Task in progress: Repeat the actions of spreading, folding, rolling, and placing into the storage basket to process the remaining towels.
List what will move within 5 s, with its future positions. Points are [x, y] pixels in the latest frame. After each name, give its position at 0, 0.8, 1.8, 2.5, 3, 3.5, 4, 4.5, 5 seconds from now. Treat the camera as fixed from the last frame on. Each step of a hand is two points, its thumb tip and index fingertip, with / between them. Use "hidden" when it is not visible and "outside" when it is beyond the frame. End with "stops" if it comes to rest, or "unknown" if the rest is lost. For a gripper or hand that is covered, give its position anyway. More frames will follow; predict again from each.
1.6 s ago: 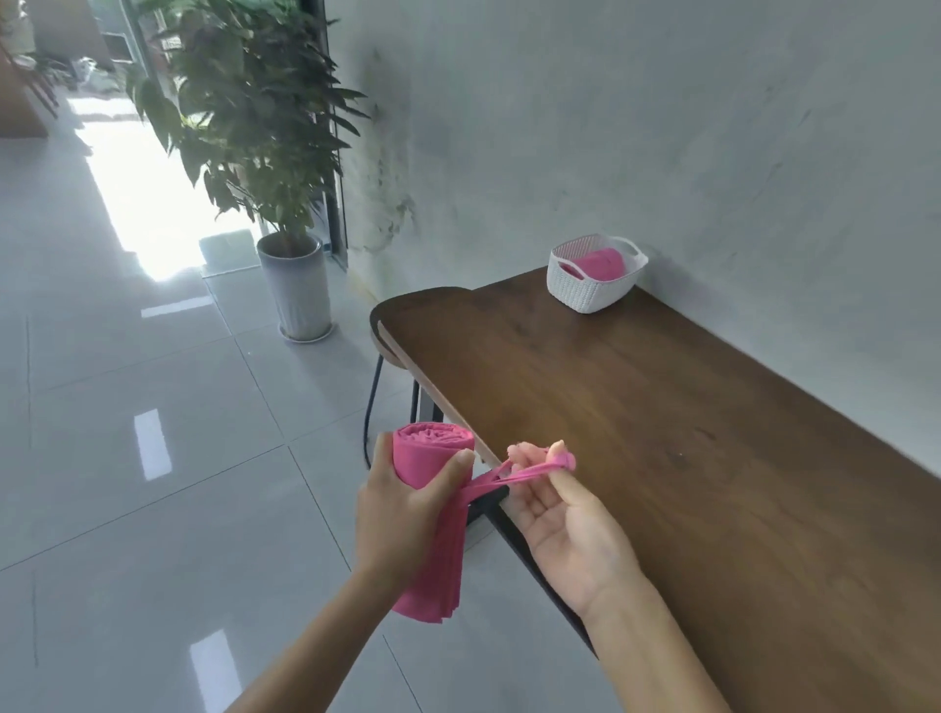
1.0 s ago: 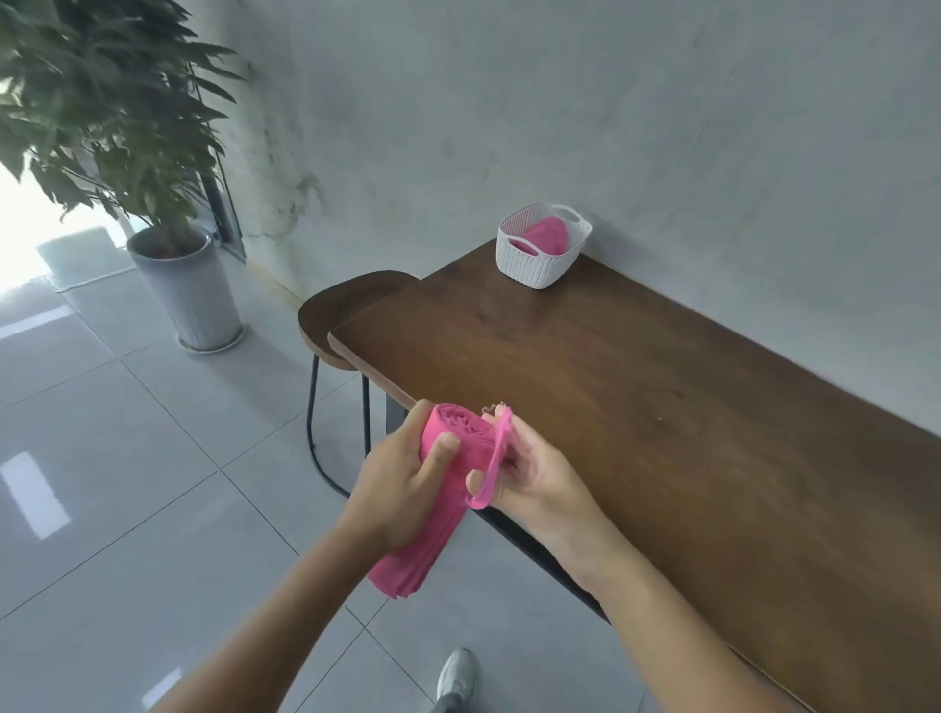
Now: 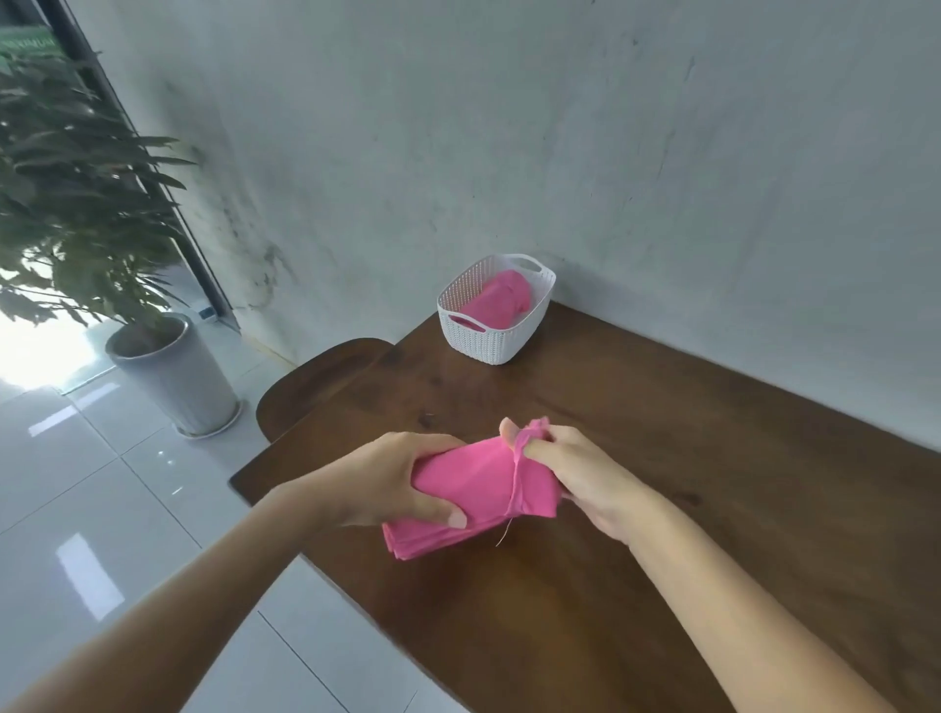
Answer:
rolled pink towel: [470, 492] [478, 340] [528, 301] [525, 270] [519, 295] [519, 295] hidden hidden hidden
left hand: [470, 518]/[482, 454] [466, 327]/[469, 326] [500, 270]/[505, 293] [518, 293]/[517, 278] [552, 486]/[562, 476] outside outside unknown
right hand: [496, 426]/[497, 444] [541, 330]/[538, 336] [550, 378]/[543, 374] [544, 420]/[544, 416] [650, 599]/[639, 590] outside unknown

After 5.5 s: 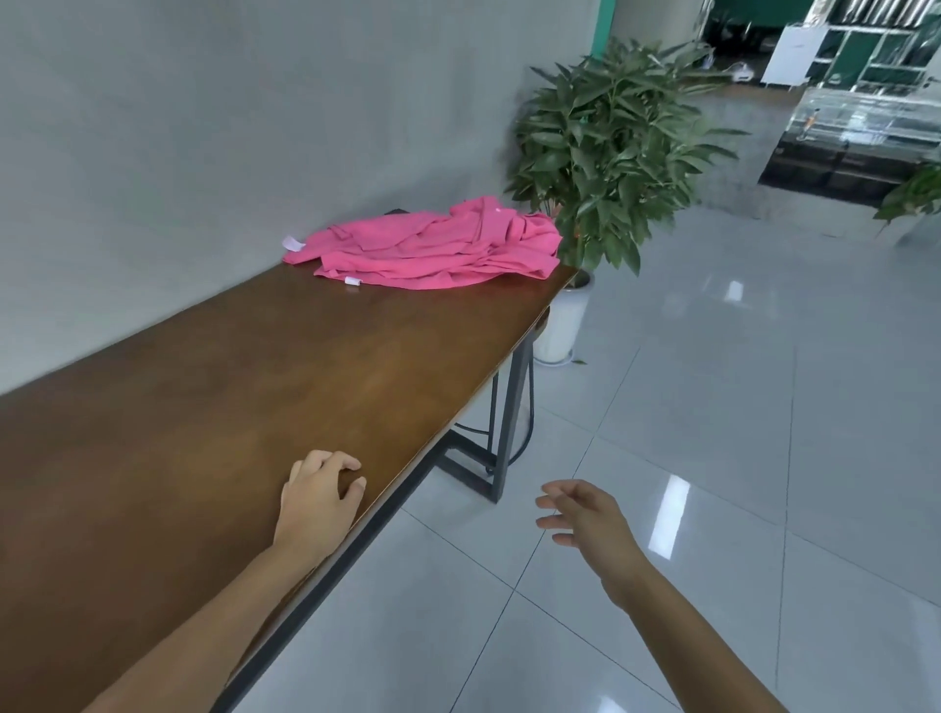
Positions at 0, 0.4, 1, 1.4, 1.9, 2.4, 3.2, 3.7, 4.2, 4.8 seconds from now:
large loose pink towel: [434, 240] [434, 240] [434, 240] [434, 240] [445, 238] [448, 212] [416, 257] [419, 272] [409, 268] [306, 306]
left hand: [357, 478]/[357, 470] [384, 387]/[386, 382] [391, 317]/[363, 308] [393, 317]/[364, 309] [396, 310]/[365, 306] [383, 317]/[364, 309] [335, 335]/[342, 343] [409, 333]/[407, 335] [363, 324]/[369, 323] [145, 387]/[152, 389]
right hand: [556, 492]/[543, 493] [558, 387]/[547, 389] [523, 293]/[515, 295] [495, 217]/[495, 214] [489, 206]/[490, 213] [468, 227]/[468, 227] [406, 318]/[404, 317] [424, 239]/[423, 225] [423, 217]/[425, 216] [336, 273]/[337, 270]

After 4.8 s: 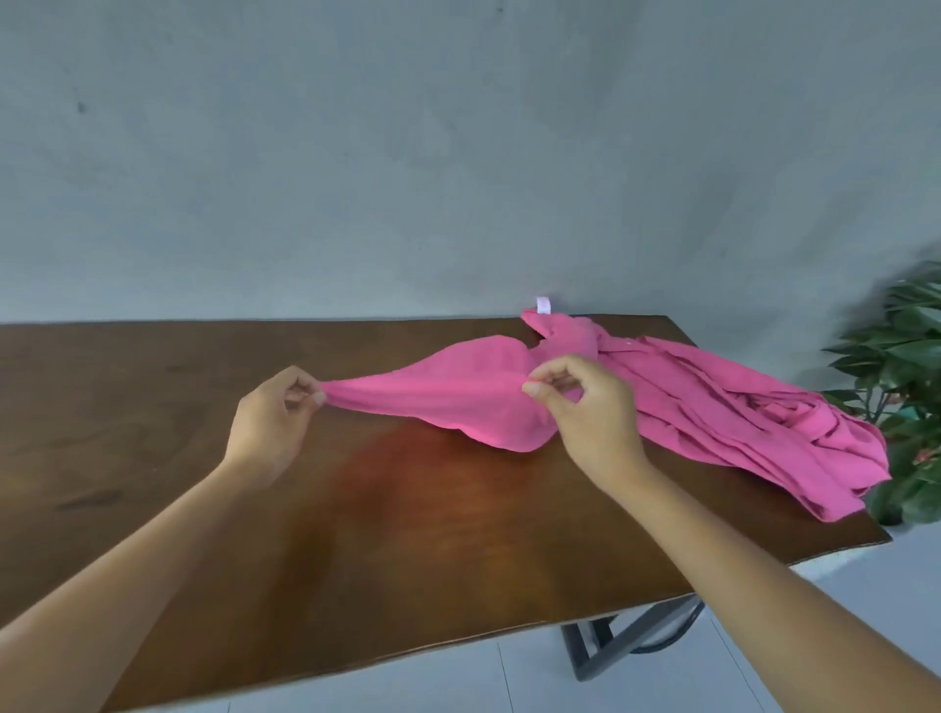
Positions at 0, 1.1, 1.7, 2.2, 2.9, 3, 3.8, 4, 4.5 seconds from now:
large loose pink towel: [493, 390] [345, 462] [331, 446] [306, 411] [320, 462] [324, 459] [302, 471] [287, 474] [259, 486]
left hand: [318, 393]/[319, 399] [223, 426]/[219, 405] [102, 393]/[108, 407] outside [219, 403]/[215, 398] [256, 392]/[252, 389] [295, 369]/[314, 373] [300, 394]/[312, 402] [258, 385]/[234, 389]
right hand: [529, 389]/[532, 387] [420, 413]/[426, 396] [430, 349]/[449, 366] [474, 343]/[476, 342] [429, 411]/[424, 422] [417, 405]/[413, 412] [303, 379]/[313, 378] [289, 403]/[297, 396] [292, 471]/[290, 457]

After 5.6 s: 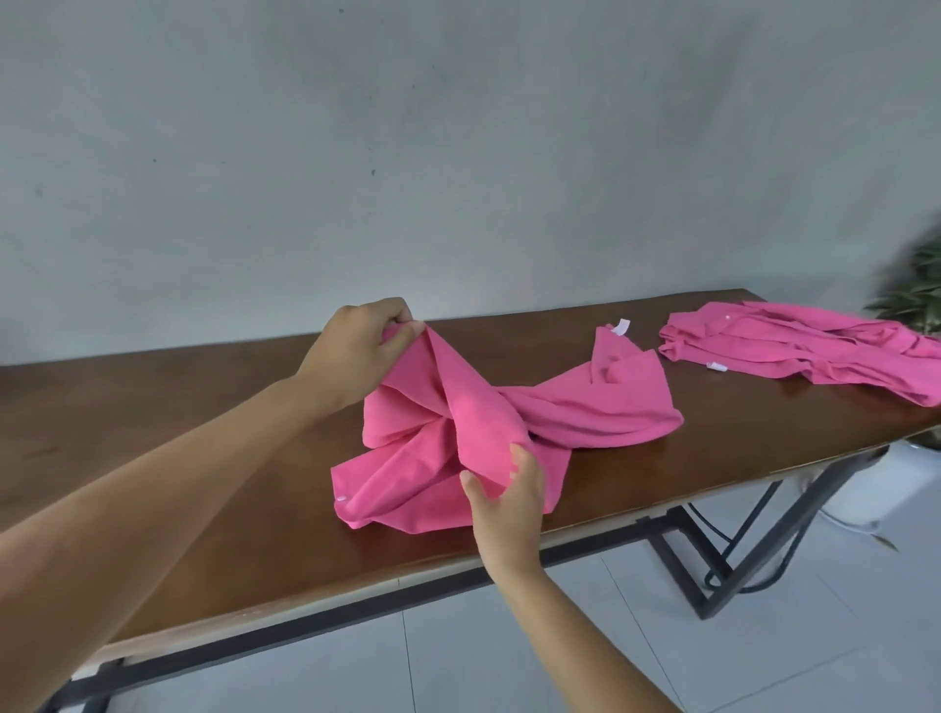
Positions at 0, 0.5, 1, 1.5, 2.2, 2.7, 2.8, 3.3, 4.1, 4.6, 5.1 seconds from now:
large loose pink towel: [478, 426] [339, 474] [249, 554] outside outside hidden hidden hidden outside outside outside
left hand: [418, 324]/[402, 342] [242, 367]/[225, 394] [50, 399]/[45, 437] outside unknown
right hand: [466, 468]/[510, 441] [348, 447]/[417, 433] [357, 537]/[353, 519] [521, 707]/[518, 702] outside outside outside outside outside [516, 697]/outside [457, 540]/[485, 563]

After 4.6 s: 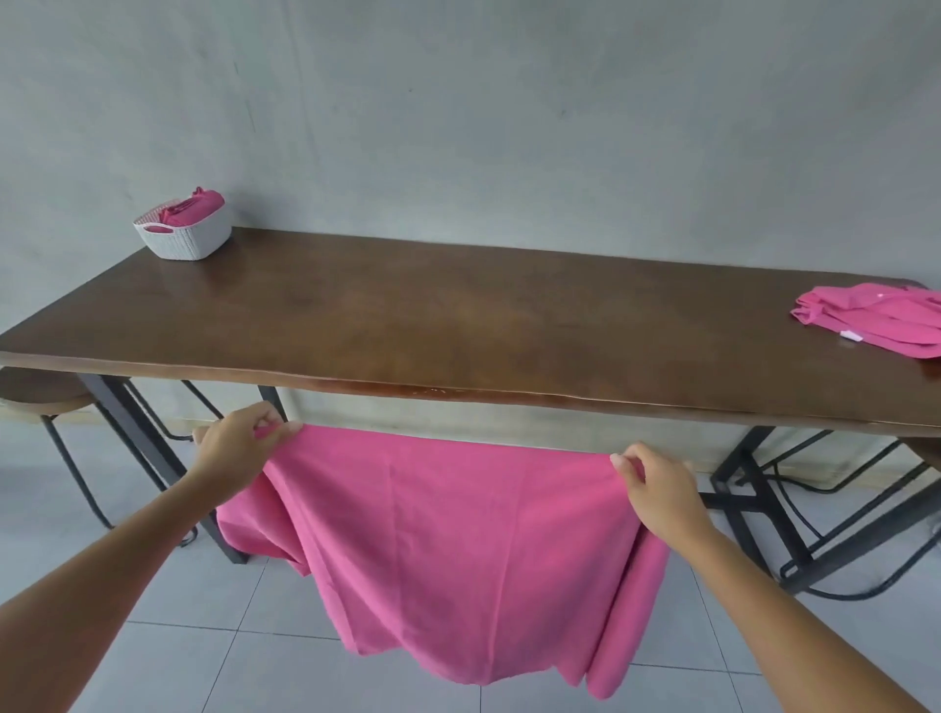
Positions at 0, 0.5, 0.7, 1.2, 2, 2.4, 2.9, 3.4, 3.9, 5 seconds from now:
large loose pink towel: [448, 544] [444, 456] [442, 438] [440, 403] [464, 362] [474, 329] [478, 307] [482, 311] [463, 314] [440, 303]
left hand: [298, 420]/[275, 442] [335, 366]/[313, 372] [341, 348]/[320, 353] [353, 335]/[338, 342] [396, 284]/[384, 279] [408, 258]/[396, 253] [415, 240]/[385, 230] [419, 234]/[387, 224] [370, 262]/[353, 254] [354, 253]/[353, 258]
right hand: [617, 456]/[630, 479] [587, 375]/[605, 392] [573, 356]/[589, 372] [563, 363]/[572, 369] [563, 297]/[572, 301] [557, 267]/[566, 272] [551, 254]/[565, 258] [556, 243]/[572, 251] [513, 244]/[519, 252] [398, 255]/[397, 258]

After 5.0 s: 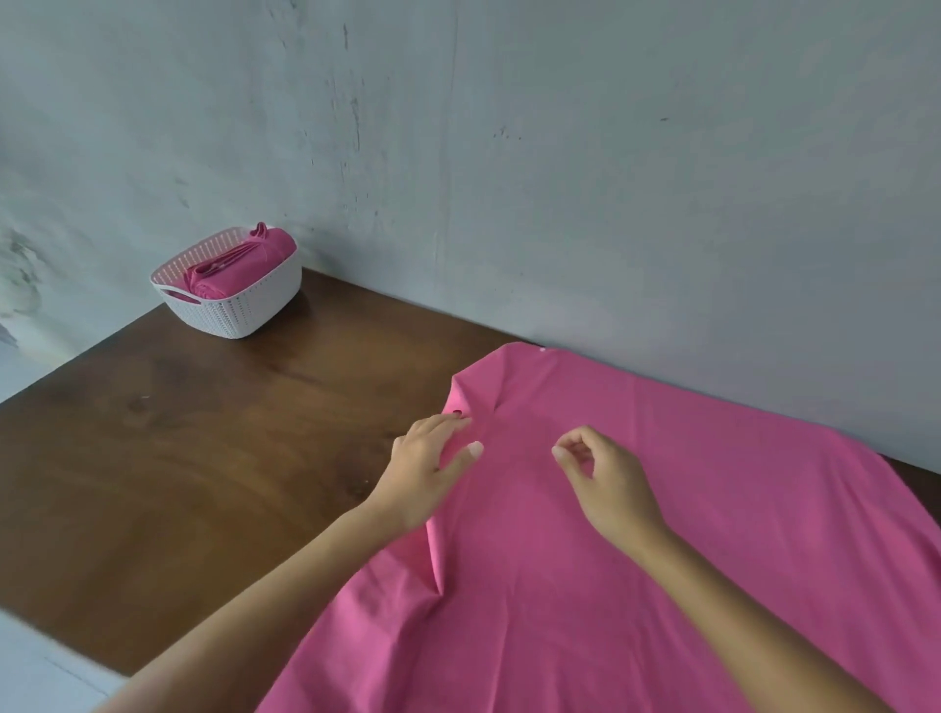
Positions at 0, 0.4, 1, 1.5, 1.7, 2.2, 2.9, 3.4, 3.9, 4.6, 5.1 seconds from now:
large loose pink towel: [617, 559] [656, 566] [644, 539] [639, 534] [631, 531] [606, 512] [580, 503] [578, 505] [569, 502] [540, 472] [553, 481]
left hand: [479, 446]/[471, 423] [558, 534]/[543, 501] [557, 540]/[542, 505] [548, 523]/[541, 499] [524, 493]/[522, 476] [395, 383]/[390, 376] [414, 385]/[408, 378] [468, 343]/[461, 349] [450, 370]/[454, 374] [402, 373]/[402, 350] [405, 369]/[403, 352]
right hand: [558, 450]/[557, 455] [570, 428]/[562, 429] [502, 412]/[503, 414] [513, 404]/[522, 404] [530, 370]/[537, 372] [507, 324]/[506, 323] [483, 429]/[485, 392] [486, 432]/[486, 398] [488, 378]/[491, 357] [468, 330]/[467, 333] [434, 391]/[443, 356]

